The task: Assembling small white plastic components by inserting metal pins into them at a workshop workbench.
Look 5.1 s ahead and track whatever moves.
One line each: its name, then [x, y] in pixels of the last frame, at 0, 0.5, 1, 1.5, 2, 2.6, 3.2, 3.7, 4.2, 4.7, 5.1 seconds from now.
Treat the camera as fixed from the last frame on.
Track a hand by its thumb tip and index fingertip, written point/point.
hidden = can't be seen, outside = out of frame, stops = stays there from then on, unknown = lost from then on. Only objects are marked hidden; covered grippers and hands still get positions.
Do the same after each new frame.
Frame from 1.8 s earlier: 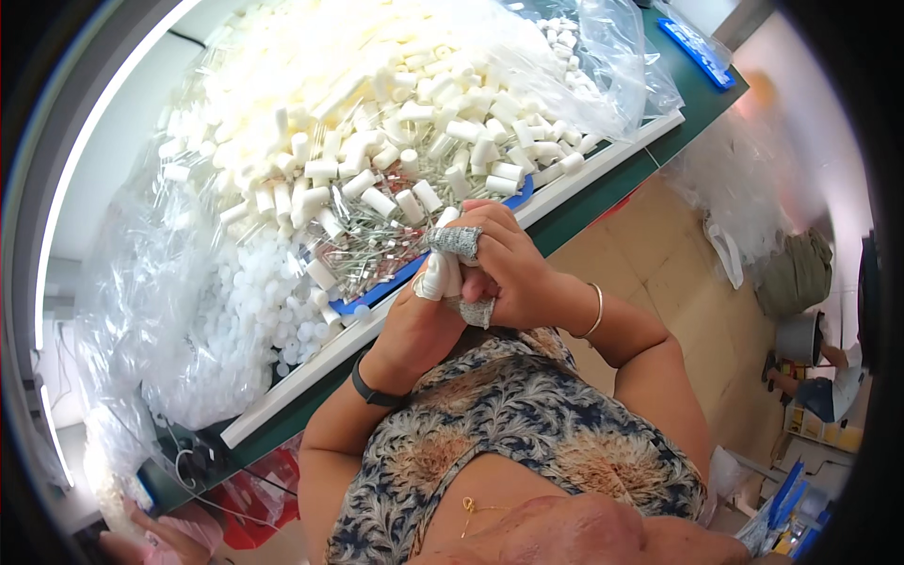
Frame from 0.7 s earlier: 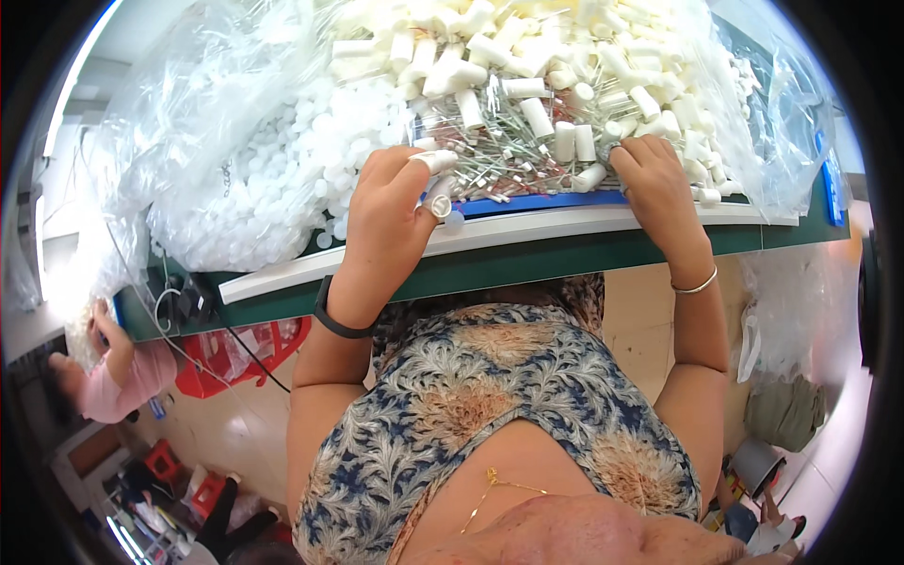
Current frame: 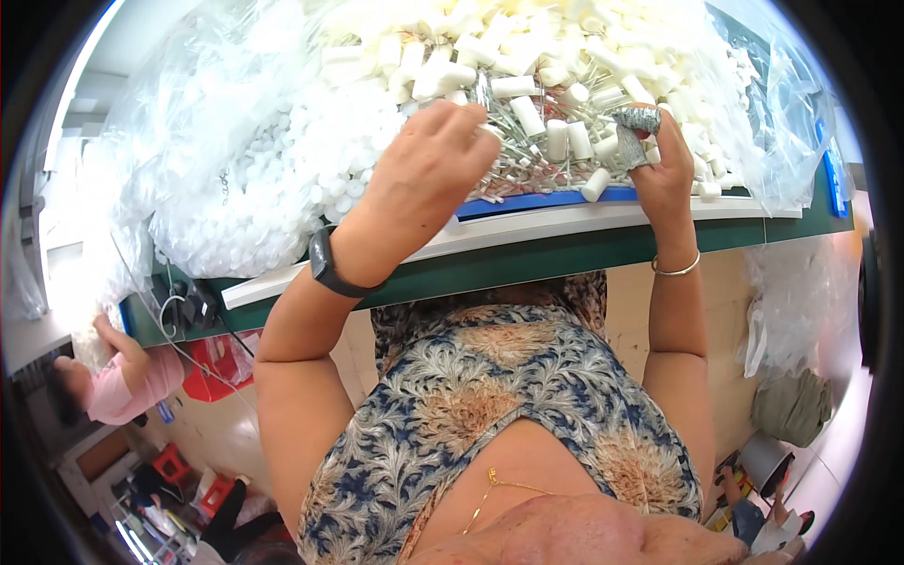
thin metal pin: hidden [453, 141] [485, 159] [489, 163] [504, 186] [507, 190] [510, 195] [540, 170] [519, 178] [519, 190] [523, 193]
slim white plastic tube: hidden [554, 157] [537, 172] [541, 176] [526, 189] [523, 192] hidden hidden hidden hidden hidden
translucent round plastic cap: hidden hidden hidden hidden hidden hidden hidden hidden [416, 137] [464, 168] [467, 171]
left hand: [467, 162]/[482, 151] [421, 146]/[424, 118] [447, 164]/[453, 140] [446, 169]/[452, 141] [496, 203]/[491, 173] [494, 201]/[495, 176] [497, 208]/[507, 182] [352, 136]/[356, 125] [408, 147]/[405, 122] [459, 182]/[465, 150] [452, 179]/[464, 144]
right hand: [624, 142]/[624, 110] [567, 177]/[590, 142] [552, 196]/[586, 151] [546, 196]/[582, 154] [549, 197]/[563, 155] [534, 189]/[536, 155] [517, 208]/[524, 189] [541, 189]/[551, 170] [517, 202]/[526, 183] [520, 210]/[542, 206] [525, 210]/[559, 209]

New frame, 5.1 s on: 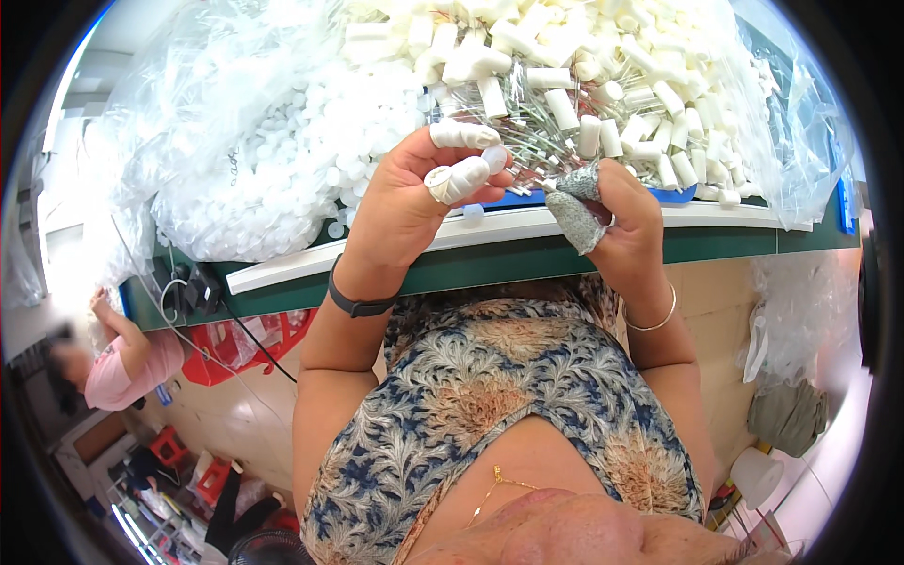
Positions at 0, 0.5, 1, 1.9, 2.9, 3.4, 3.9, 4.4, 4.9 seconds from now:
thin metal pin: [548, 185] [552, 194] [537, 197] [509, 311] hidden hidden hidden [539, 173] hidden
translucent round plastic cap: [493, 160] [507, 171] [522, 193] hidden hidden [573, 155] [556, 155] [558, 181] hidden
white foam cylinder: [447, 145] [447, 145] [447, 145] [447, 145] [443, 148] [439, 118] [513, 165] [501, 157] [544, 217]
left hand: [478, 167]/[490, 132] [499, 193]/[506, 156] [515, 207]/[519, 183] [548, 276]/[547, 220] [425, 166]/[422, 144] [439, 145]/[423, 109] [491, 177]/[502, 146] [491, 175]/[485, 125] [530, 231]/[518, 216]
right hand: [550, 203]/[583, 204] [555, 212]/[592, 210] [559, 218]/[576, 203] [561, 279]/[564, 269] [556, 186]/[564, 147] [554, 175]/[563, 135] [533, 180]/[559, 135] [546, 202]/[554, 160] [535, 237]/[552, 191]

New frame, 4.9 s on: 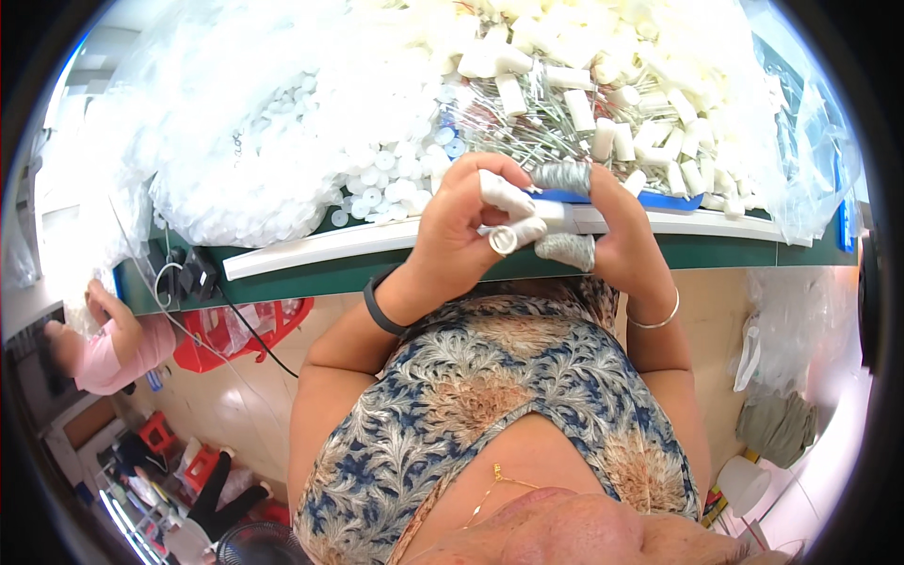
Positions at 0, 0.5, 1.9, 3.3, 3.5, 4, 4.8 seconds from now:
white foam cylinder: [549, 215] [573, 187] [543, 218] hidden [509, 173] [540, 185] [610, 176]
left hand: [535, 228]/[524, 212] [454, 184]/[454, 170] [541, 227]/[534, 209] [515, 161]/[518, 189] [501, 155]/[517, 172] [531, 149]/[571, 165] [564, 178]/[601, 185]
right hand: [540, 234]/[558, 189] [561, 206]/[578, 172] [590, 222]/[590, 219] [557, 210]/[552, 197] [562, 209]/[553, 192] [554, 218]/[573, 166] [607, 195]/[644, 146]

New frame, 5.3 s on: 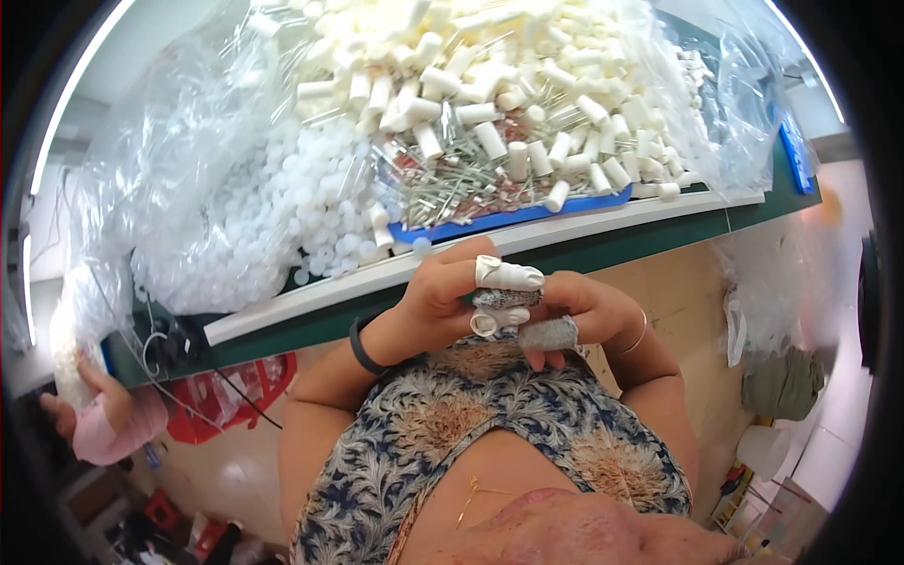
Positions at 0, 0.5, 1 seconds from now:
left hand: [515, 323]/[527, 282] [437, 235]/[433, 204] [429, 240]/[424, 220]
right hand: [533, 346]/[514, 340] [589, 173]/[585, 154] [588, 183]/[580, 178]

